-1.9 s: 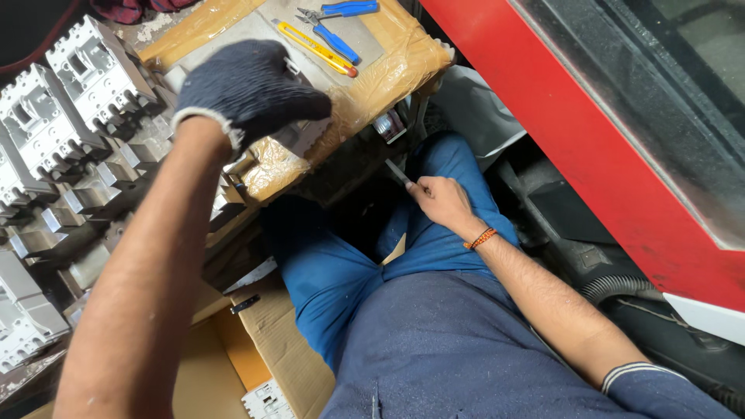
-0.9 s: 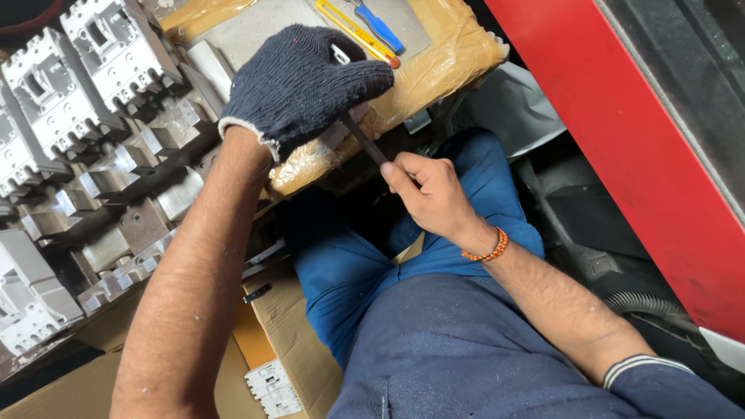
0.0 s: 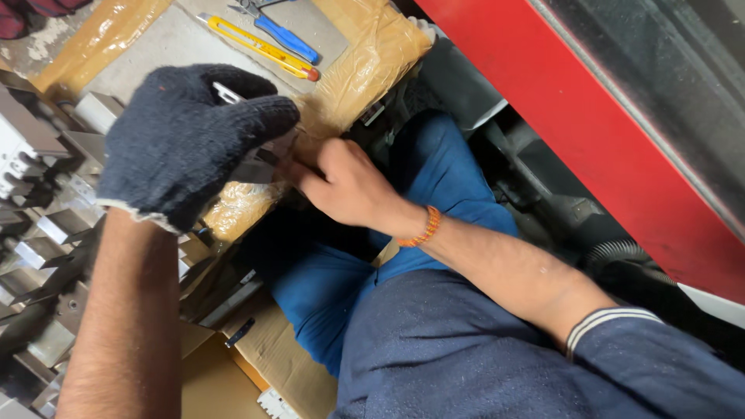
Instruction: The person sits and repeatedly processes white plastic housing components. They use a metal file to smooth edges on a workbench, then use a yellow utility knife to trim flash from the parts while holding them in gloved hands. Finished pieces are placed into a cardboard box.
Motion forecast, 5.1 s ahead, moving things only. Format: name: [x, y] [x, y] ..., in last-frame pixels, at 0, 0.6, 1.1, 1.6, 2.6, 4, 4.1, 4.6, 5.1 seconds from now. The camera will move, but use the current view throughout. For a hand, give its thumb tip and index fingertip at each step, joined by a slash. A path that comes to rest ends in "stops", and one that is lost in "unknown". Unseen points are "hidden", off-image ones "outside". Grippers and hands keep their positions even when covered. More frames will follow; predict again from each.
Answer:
white plastic housing: [247, 140] [252, 125] [275, 133] [334, 265] [338, 273] [346, 296] [347, 297] [348, 289] [350, 274]
flat metal file: [272, 159] [302, 166] [376, 191] [383, 133] [283, 107] stops
left hand: [280, 111]/[273, 102] [286, 94]/[271, 95] [318, 130]/[271, 84] [295, 253]/[314, 240] [294, 271]/[315, 252] [299, 296]/[325, 271] [301, 299]/[325, 272] [303, 289]/[327, 260] [310, 271]/[328, 243]
right hand: [283, 164]/[308, 177] [323, 179]/[349, 191] [391, 194]/[400, 211] [395, 144]/[405, 150] [351, 169]/[350, 156] [351, 129]/[360, 106] [347, 127]/[355, 103] [350, 126]/[348, 107] [328, 133]/[326, 112]

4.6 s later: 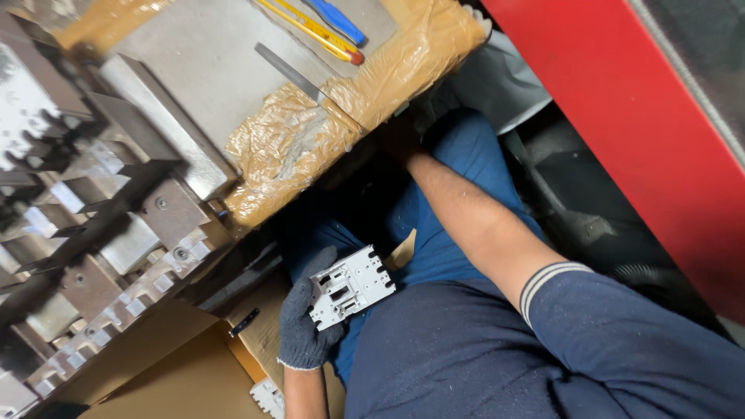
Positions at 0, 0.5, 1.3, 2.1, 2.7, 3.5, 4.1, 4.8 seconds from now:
white plastic housing: [350, 287] [355, 272] [348, 259] [346, 264] [346, 272] [345, 272] [283, 284] [292, 275]
yellow utility knife: [312, 27] [312, 27] [312, 27] [279, 4] [409, 209] [378, 237] [386, 264] [375, 265]
left hand: [304, 283]/[332, 255] [313, 266]/[335, 238] [307, 253]/[329, 232] [304, 264]/[323, 236] [293, 267]/[320, 237] [367, 307]/[334, 235] [271, 312]/[295, 249] [269, 288]/[300, 240]
right hand: [368, 119]/[368, 99] [345, 123]/[345, 101] [359, 148]/[353, 145] [310, 3]/[314, 1] [402, 204]/[404, 203] [364, 252]/[369, 247] [374, 257]/[364, 243] [368, 256]/[364, 237]

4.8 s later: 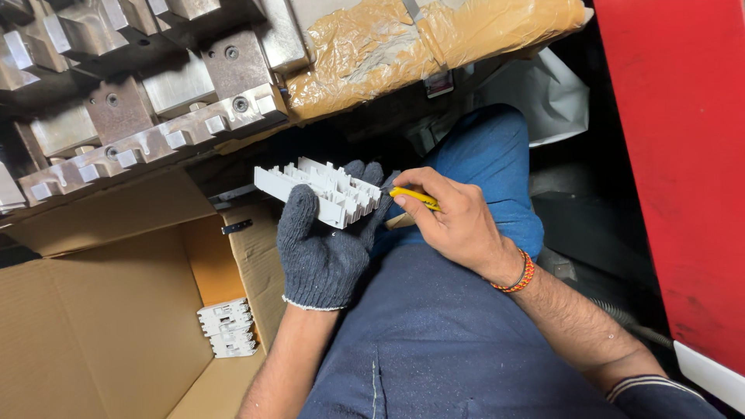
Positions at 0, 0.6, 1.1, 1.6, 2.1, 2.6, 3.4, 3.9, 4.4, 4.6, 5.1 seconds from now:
yellow utility knife: [417, 199] [415, 205] [416, 203] [421, 196] [412, 196] [417, 204] [389, 203] [418, 209] [411, 220] [404, 225] [403, 233]
left hand: [299, 193]/[333, 166] [298, 196]/[342, 171] [295, 196]/[335, 167] [297, 189]/[345, 161] [300, 189]/[348, 163] [303, 203]/[345, 164] [306, 201]/[342, 164] [295, 188]/[333, 155] [306, 187]/[353, 160] [315, 190]/[352, 160] [324, 194]/[354, 163]
right hand: [399, 198]/[401, 180] [397, 204]/[399, 188] [398, 201]/[402, 184] [401, 192]/[404, 177] [396, 194]/[401, 182] [395, 200]/[399, 189] [390, 205]/[391, 197] [399, 204]/[402, 194] [390, 221]/[389, 212] [380, 225]/[381, 213] [379, 234]/[376, 229]

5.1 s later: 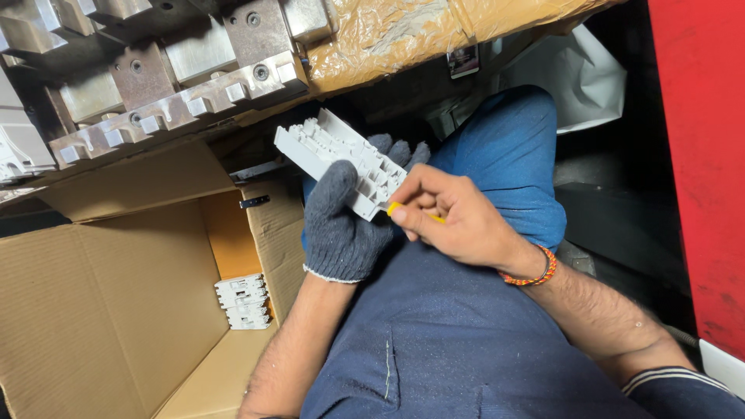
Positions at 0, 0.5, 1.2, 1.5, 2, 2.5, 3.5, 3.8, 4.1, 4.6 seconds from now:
white plastic housing: [342, 162] [339, 163] [357, 185] [383, 202] [421, 233] [420, 231] [412, 227] [383, 205] [364, 228] [372, 233]
yellow utility knife: [419, 214] [422, 209] [462, 198] [473, 165] [441, 177] [412, 157] [493, 132] [471, 153] [434, 198] [407, 224]
left hand: [340, 169]/[371, 140] [365, 180]/[367, 149] [330, 181]/[367, 148] [359, 192]/[402, 166] [413, 229]/[430, 210] [411, 238]/[430, 215] [413, 218]/[432, 194] [333, 176]/[395, 163] [340, 189]/[386, 178] [387, 209]/[390, 187]
right hand: [394, 214]/[391, 209] [395, 216]/[398, 199] [452, 211]/[450, 194] [479, 165]/[463, 157] [448, 186]/[432, 166] [417, 163]/[415, 142] [470, 130]/[469, 113] [474, 162]/[462, 141] [445, 204]/[434, 188] [435, 229]/[411, 212]

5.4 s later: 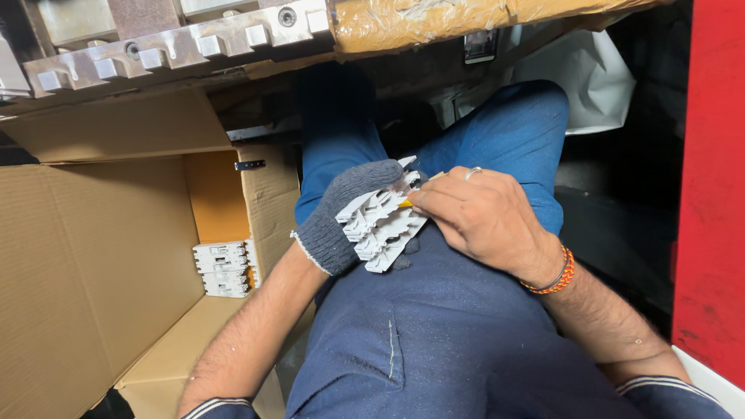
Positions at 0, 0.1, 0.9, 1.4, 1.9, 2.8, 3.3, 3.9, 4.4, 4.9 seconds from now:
white plastic housing: [382, 216] [386, 219] [375, 195] [340, 159] [335, 186] [330, 186] [340, 170] [328, 184] [173, 116] outside
yellow utility knife: [406, 204] [410, 211] [430, 182] [436, 208] [389, 193] [398, 192] [498, 111] outside outside outside
left hand: [401, 204]/[408, 183] [403, 209]/[407, 192] [349, 154]/[377, 148] [345, 172]/[358, 134] [383, 213]/[373, 185] [383, 217]/[372, 190] [281, 150]/[326, 116] [311, 155]/[297, 106] [240, 122]/[98, 36] outside
right hand: [430, 211]/[411, 197] [434, 218]/[413, 205] [435, 191]/[432, 178] [428, 216]/[414, 195] [405, 213]/[405, 196] [407, 216]/[409, 199] [488, 130]/[485, 109] outside [404, 151]/[401, 153] [405, 144]/[403, 143]

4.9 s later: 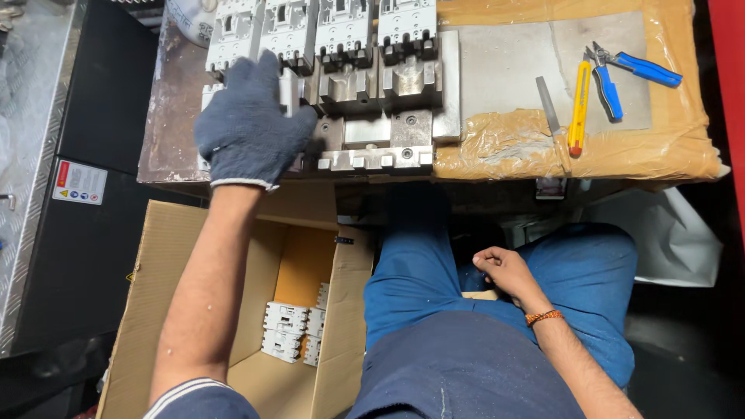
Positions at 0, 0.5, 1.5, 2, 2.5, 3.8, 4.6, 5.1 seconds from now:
white plastic housing: [286, 102] [292, 103] [294, 116] [295, 123] stops
white plastic housing: [407, 21] [407, 21] [400, 23] hidden hidden [332, 267] hidden hidden
left hand: [307, 110]/[271, 79] [316, 110]/[285, 79] [410, 3]/outside outside unknown
right hand: [474, 259]/[472, 258] [474, 259]/[472, 259] [465, 263]/[465, 264] [465, 261]/[464, 263] [469, 259]/[468, 259] [490, 270]/[492, 270] [481, 271]/[484, 271] [483, 253]/[490, 252]

